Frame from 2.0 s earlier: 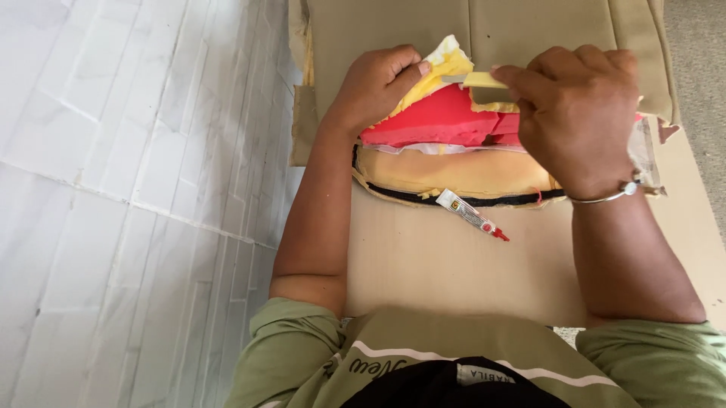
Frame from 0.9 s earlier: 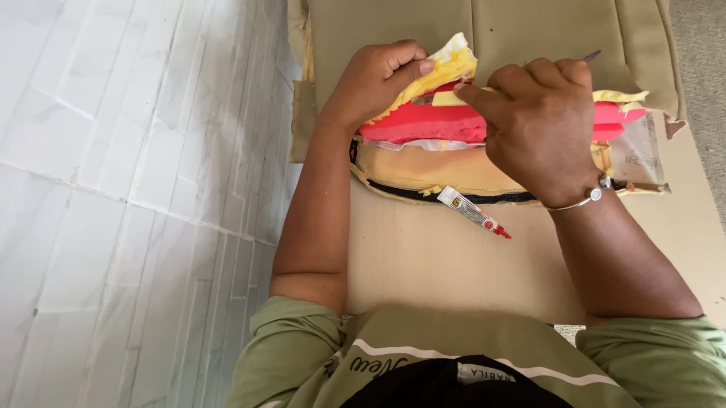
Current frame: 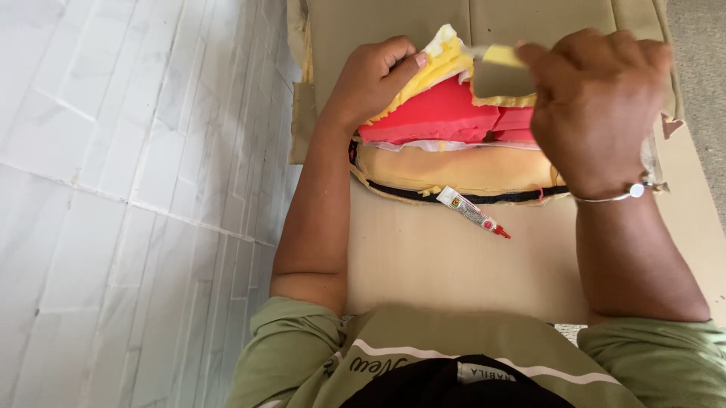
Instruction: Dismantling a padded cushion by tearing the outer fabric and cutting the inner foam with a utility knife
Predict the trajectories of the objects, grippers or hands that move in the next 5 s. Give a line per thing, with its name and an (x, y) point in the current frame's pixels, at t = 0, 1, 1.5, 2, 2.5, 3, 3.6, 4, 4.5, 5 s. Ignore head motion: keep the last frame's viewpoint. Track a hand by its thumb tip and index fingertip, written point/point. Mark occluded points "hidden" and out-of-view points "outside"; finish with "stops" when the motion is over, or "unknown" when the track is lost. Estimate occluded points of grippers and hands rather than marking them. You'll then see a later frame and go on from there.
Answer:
pale yellow utility knife: (508, 57) (522, 62) (451, 97) (480, 74) (519, 67) (509, 94) (504, 81) (485, 139) (450, 160) (457, 189)
left hand: (421, 55)/(398, 76) (423, 57)/(397, 78) (429, 59)/(415, 78) (424, 55)/(403, 75) (422, 64)/(408, 82) (425, 70)/(413, 82) (424, 64)/(406, 80) (424, 65)/(409, 80) (427, 69)/(413, 82) (429, 68)/(415, 82)
right hand: (560, 69)/(517, 51) (565, 70)/(529, 58) (501, 93)/(453, 87) (519, 94)/(485, 68) (571, 71)/(530, 56) (552, 93)/(516, 80) (546, 99)/(508, 66) (525, 132)/(483, 127) (499, 162)/(449, 142) (476, 112)/(459, 113)

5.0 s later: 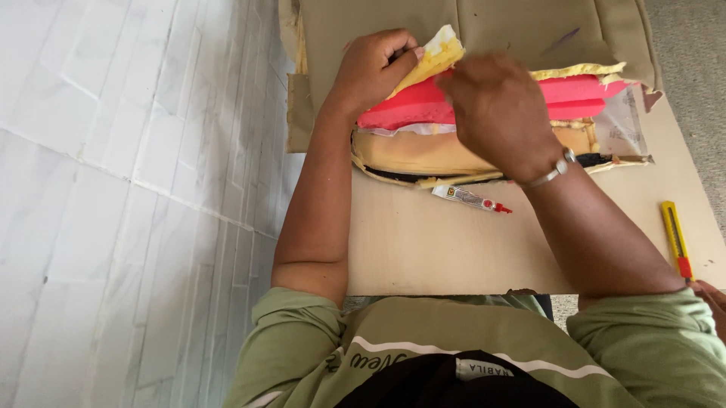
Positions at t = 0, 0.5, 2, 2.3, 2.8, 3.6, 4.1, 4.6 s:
pale yellow utility knife: (449, 165) (457, 194) stops
olive fabric cushion cover with foam lining: (432, 59) (427, 70) (418, 71) (419, 68) (425, 69) (429, 59) stops
left hand: (419, 51)/(406, 66) (420, 57)/(413, 69) (411, 57)/(418, 65) (415, 51)/(405, 70) (400, 66)/(415, 72) (419, 62)/(408, 74) (415, 62)/(407, 76) (412, 51)/(402, 69)
right hand: (465, 91)/(449, 92) (452, 55)/(442, 64) (429, 70)/(429, 70) (432, 94)/(425, 95) (422, 102)/(420, 106) (422, 95)/(429, 80) (422, 82)/(421, 90) (401, 141)/(407, 146)

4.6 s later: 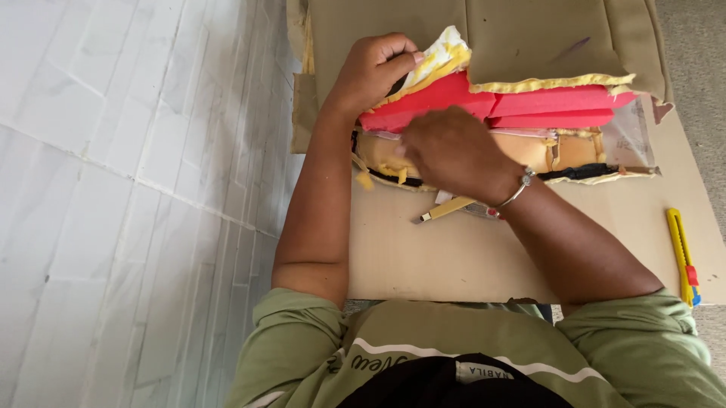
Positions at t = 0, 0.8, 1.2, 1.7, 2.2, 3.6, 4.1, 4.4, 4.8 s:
pale yellow utility knife: (454, 205) (454, 205) (454, 205) (454, 205) (446, 164) (415, 120) (424, 96) (433, 122) (417, 103)
left hand: (419, 56)/(409, 73) (423, 67)/(413, 79) (417, 56)/(410, 72) (413, 43)/(400, 61) stops
right hand: (406, 145)/(412, 151) (462, 59)/(460, 64) (468, 70)/(449, 61) (454, 169)/(463, 176) (472, 173)/(482, 170) (470, 124)/(434, 112) (480, 101)/(440, 83) (477, 116)/(448, 109) (462, 98)/(432, 91)

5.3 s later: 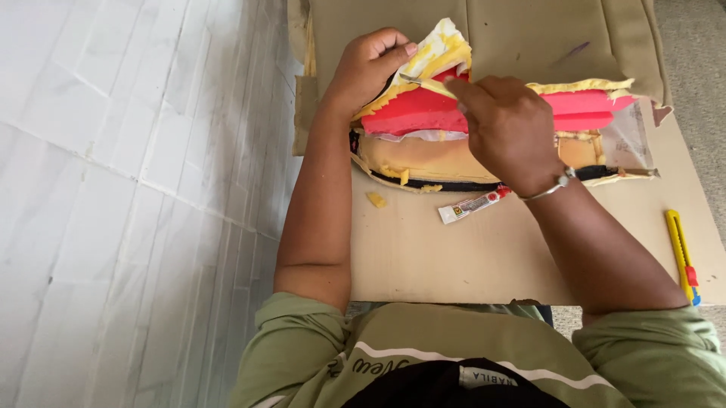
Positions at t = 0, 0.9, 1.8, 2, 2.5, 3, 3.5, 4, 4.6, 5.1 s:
pale yellow utility knife: (440, 88) (461, 133) (521, 134) (521, 134) (521, 134) (521, 134) (484, 136) (504, 123) (533, 54) (535, 46)
olive fabric cushion cover with foam lining: (434, 57) (434, 55) (437, 59) (435, 57) (436, 61) (446, 73) (441, 56) (448, 54) (449, 66) (450, 70)
left hand: (413, 46)/(406, 63) (416, 44)/(409, 62) (420, 48)/(409, 65) (420, 47)/(409, 64) (422, 52)/(410, 67) (440, 106)/(430, 75) (428, 52)/(397, 70) (430, 58)/(433, 46) (445, 52)/(432, 71) (445, 58)/(438, 72)
right hand: (471, 97)/(450, 81) (490, 141)/(477, 134) (452, 174)/(425, 144) (447, 175)/(423, 153) (443, 180)/(424, 158) (467, 152)/(448, 142) (493, 158)/(468, 141) (497, 144)/(471, 126) (534, 59)/(490, 56) (537, 68)/(491, 51)

